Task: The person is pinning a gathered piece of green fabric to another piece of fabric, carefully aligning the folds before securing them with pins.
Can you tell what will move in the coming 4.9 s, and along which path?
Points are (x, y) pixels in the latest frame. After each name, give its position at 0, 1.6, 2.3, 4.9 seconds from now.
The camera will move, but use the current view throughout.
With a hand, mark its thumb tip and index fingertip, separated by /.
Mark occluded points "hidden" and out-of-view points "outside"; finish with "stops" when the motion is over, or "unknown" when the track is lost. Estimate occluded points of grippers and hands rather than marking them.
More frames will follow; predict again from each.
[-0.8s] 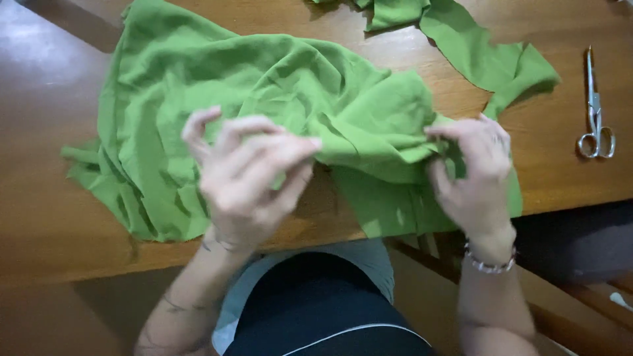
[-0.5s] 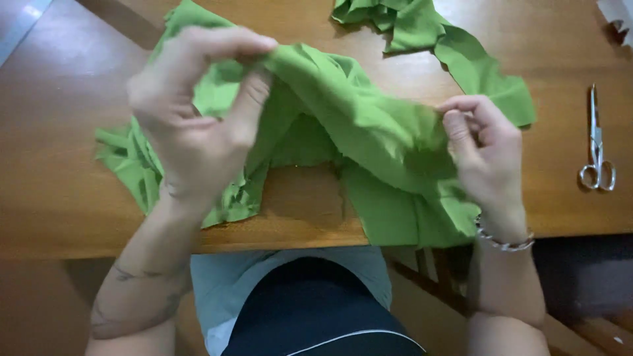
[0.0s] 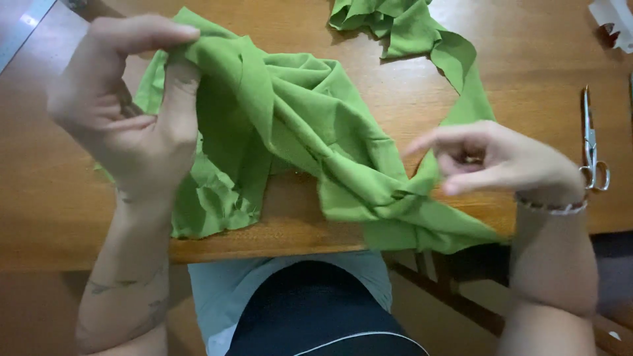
large green fabric piece: (287, 129) (290, 98) (248, 105) (244, 116)
long green fabric strip: (460, 74) (467, 68) (388, 76) hidden
left hand: (185, 36)/(184, 32) (139, 152)/(140, 154) (164, 182)/(166, 186) (157, 201)/(163, 202)
right hand: (439, 196)/(400, 161) (499, 86)/(501, 51) (295, 196)/(301, 184) unknown

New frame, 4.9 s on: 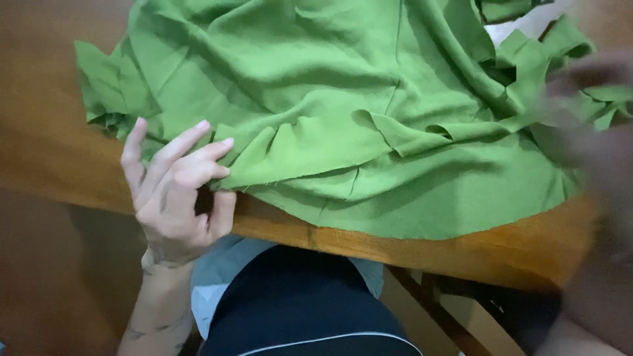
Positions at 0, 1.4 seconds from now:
large green fabric piece: (346, 99) (350, 111)
left hand: (218, 173)/(222, 173) (292, 91)/(305, 54)

